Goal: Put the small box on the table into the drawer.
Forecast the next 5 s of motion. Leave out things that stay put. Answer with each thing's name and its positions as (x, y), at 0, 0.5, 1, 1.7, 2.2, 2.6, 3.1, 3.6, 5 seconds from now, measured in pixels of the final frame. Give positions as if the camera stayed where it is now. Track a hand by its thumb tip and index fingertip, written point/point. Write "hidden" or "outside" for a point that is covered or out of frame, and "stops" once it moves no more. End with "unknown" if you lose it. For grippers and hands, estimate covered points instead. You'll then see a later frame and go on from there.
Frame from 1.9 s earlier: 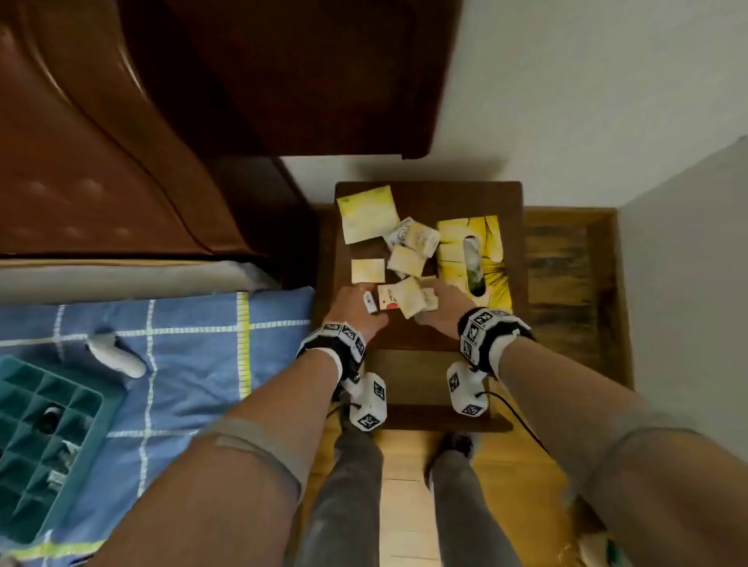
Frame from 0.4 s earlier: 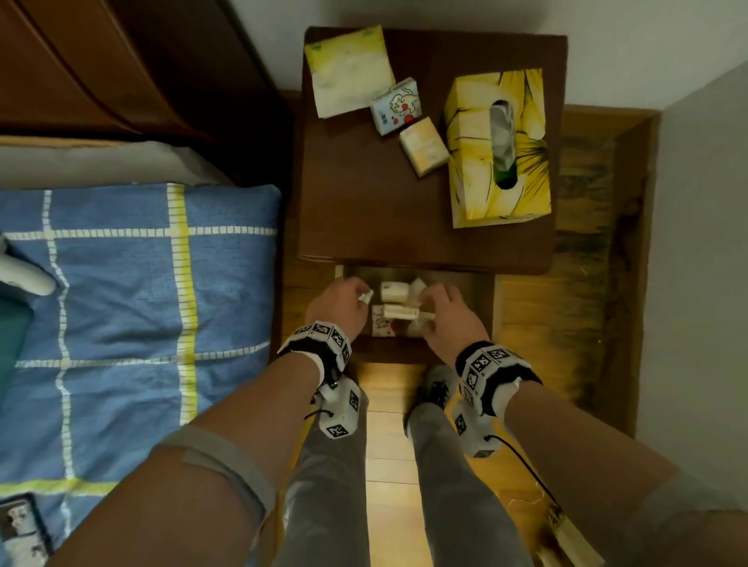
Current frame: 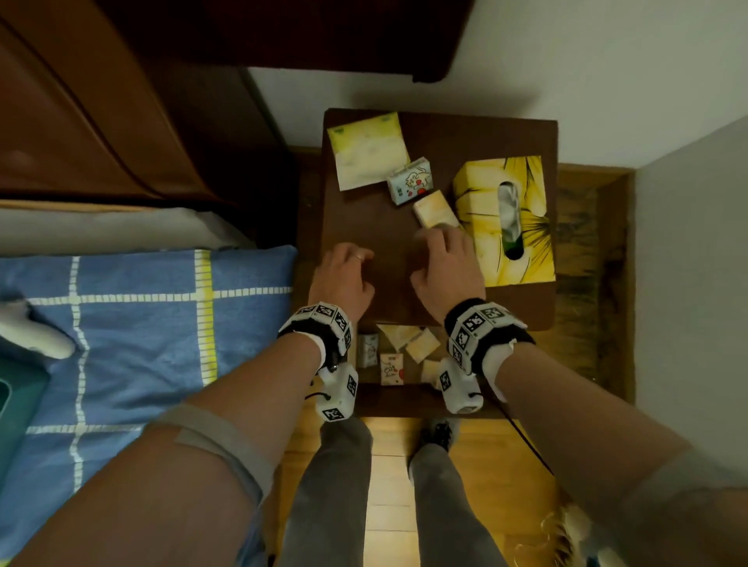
small blue cartoon box: (410, 181) (415, 177) (443, 268) (391, 375) (386, 368) (373, 365) (371, 368) stops
small pale orange box: (435, 212) (418, 273) (442, 317) (427, 373) (409, 384) (401, 383) (392, 380) (392, 380) (395, 375)
left hand: (366, 282)/(370, 254) (398, 216)/(408, 180) (430, 283)/(437, 244) (390, 370)/(378, 371) (350, 360)/(345, 341) (352, 369)/(346, 346) stops
right hand: (422, 272)/(423, 238) (427, 289)/(416, 271) (442, 332)/(438, 304) (411, 378)/(423, 347) (389, 364)/(396, 352) (370, 362)/(372, 337) (374, 363)/(385, 344) (368, 368)/(377, 339) (410, 376)/(393, 353)

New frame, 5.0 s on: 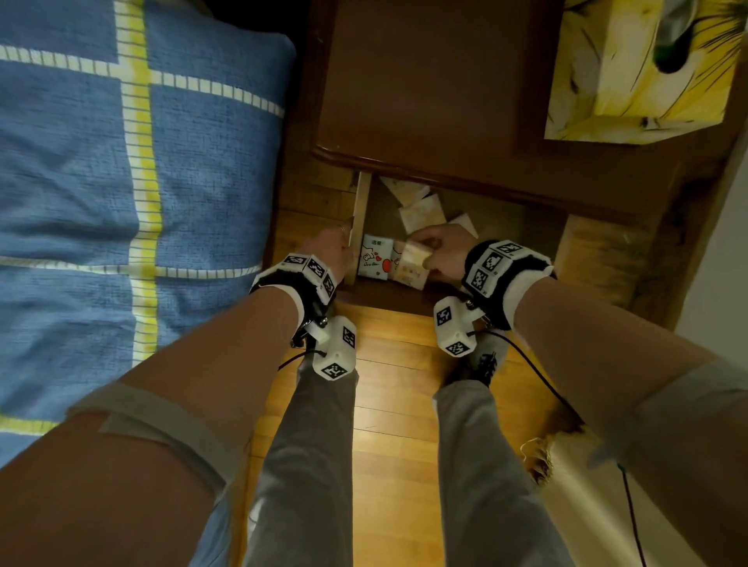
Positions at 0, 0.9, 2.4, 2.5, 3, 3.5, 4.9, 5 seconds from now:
bunch of small boxes: (423, 212) (423, 212) (440, 229) (440, 232) (444, 239) (435, 242) (415, 213) (415, 213)
right hand: (430, 268)/(412, 239) (476, 285)/(477, 268) (454, 275)/(445, 224) (454, 275)/(446, 232) (454, 289)/(454, 234) (452, 282)/(453, 245) (382, 266)/(394, 270) (393, 261)/(399, 259)

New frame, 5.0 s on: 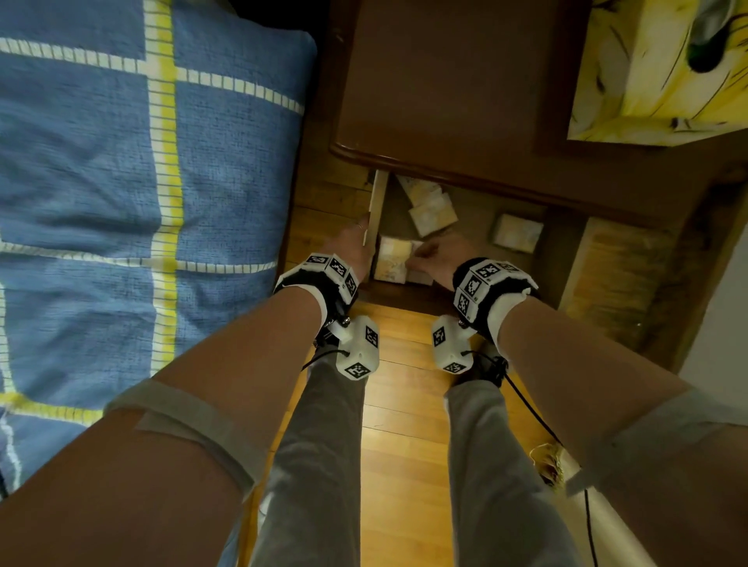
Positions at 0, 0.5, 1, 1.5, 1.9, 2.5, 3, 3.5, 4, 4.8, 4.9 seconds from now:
bunch of small boxes: (431, 210) (431, 210) (431, 210) (421, 204) (411, 210) (406, 213) (415, 210) (399, 212) stops
right hand: (407, 260)/(413, 258) (451, 245)/(449, 220) (478, 252)/(476, 235) (446, 225)/(421, 197) (437, 226)/(430, 200) (445, 231)/(412, 189) (440, 203)/(446, 217) (434, 219)/(406, 182) (445, 233)/(436, 198) (447, 230)/(437, 187) (444, 229)/(442, 191)

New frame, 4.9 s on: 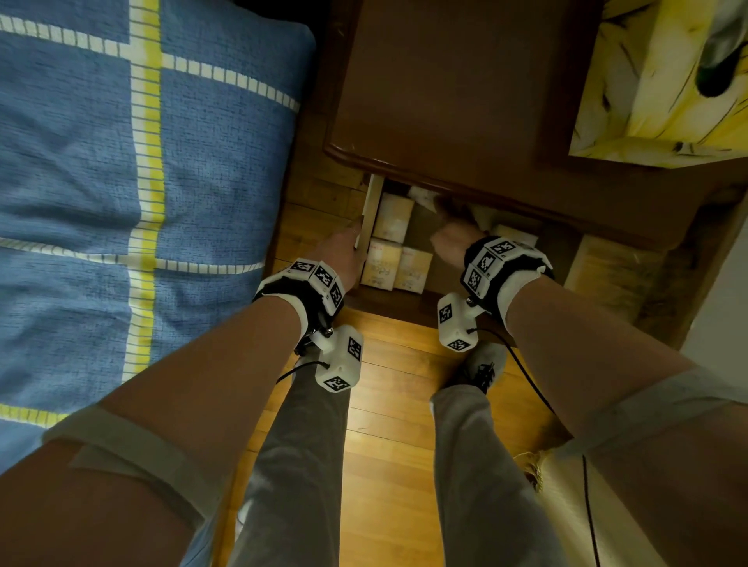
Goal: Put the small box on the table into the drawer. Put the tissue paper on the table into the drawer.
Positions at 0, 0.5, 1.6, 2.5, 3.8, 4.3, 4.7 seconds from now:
bunch of small boxes: (395, 217) (403, 218) (408, 220) (414, 218) stops
left hand: (360, 246)/(360, 214) (361, 247)/(362, 218) (361, 245)/(361, 214) (357, 248)/(357, 222) (387, 235)/(368, 202) (554, 92)/(528, 63) outside
right hand: (439, 237)/(439, 198) (452, 243)/(424, 198) (426, 239)/(437, 204) (391, 275)/(400, 246) (486, 233)/(489, 241) (664, 146)/(635, 170) outside

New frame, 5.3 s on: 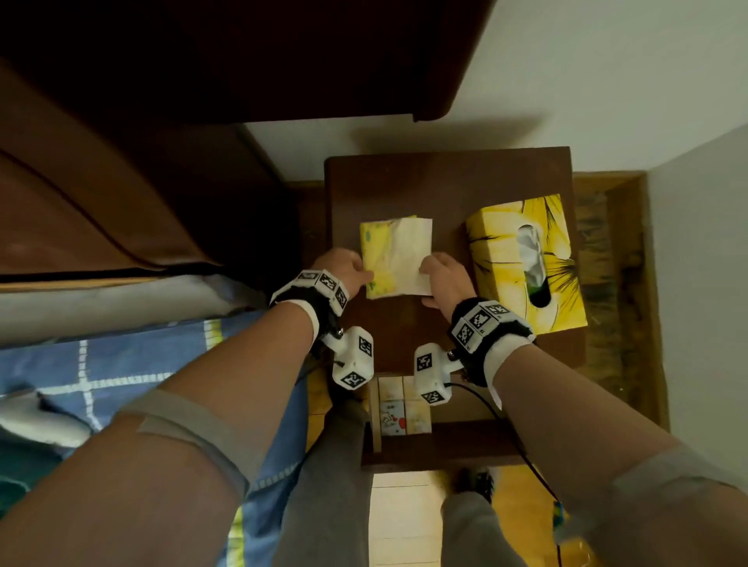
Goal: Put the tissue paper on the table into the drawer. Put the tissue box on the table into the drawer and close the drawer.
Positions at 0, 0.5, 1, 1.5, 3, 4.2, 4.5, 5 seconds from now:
yellow floral tissue box: (528, 264) (528, 264) (528, 264) (528, 264) (528, 264) (495, 312) (514, 369) (510, 460)
yellow and white tissue paper pack: (396, 257) (446, 444) (411, 426) (409, 435) (428, 445) stops
left hand: (374, 270)/(364, 276) (369, 425)/(365, 435) (376, 424)/(370, 404) (380, 415)/(372, 385) (381, 421)/(364, 399) (519, 328)/(478, 335) (512, 399)/(490, 409) (497, 472)/(474, 468)
right hand: (416, 264)/(418, 257) (451, 444)/(456, 434) (412, 429)/(433, 403) (418, 408)/(429, 401) (447, 413)/(447, 397) (534, 354)/(572, 332) (522, 423)/(558, 404) (528, 504)/(551, 486)

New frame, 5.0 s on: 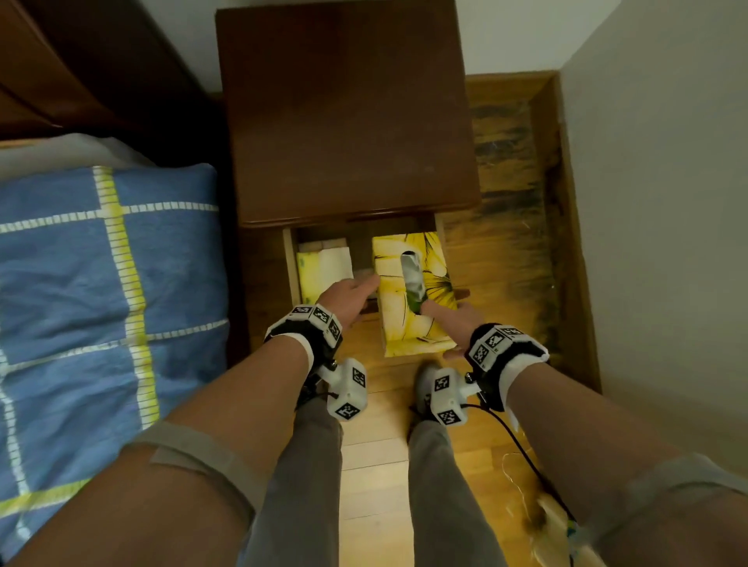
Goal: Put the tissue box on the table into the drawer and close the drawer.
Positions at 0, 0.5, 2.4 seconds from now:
yellow floral tissue box: (414, 292) (409, 252) (394, 244)
left hand: (383, 271)/(373, 290) (383, 264)/(376, 263) (305, 257)/(305, 204)
right hand: (414, 298)/(450, 307) (426, 246)/(433, 255) (383, 289)/(377, 289)

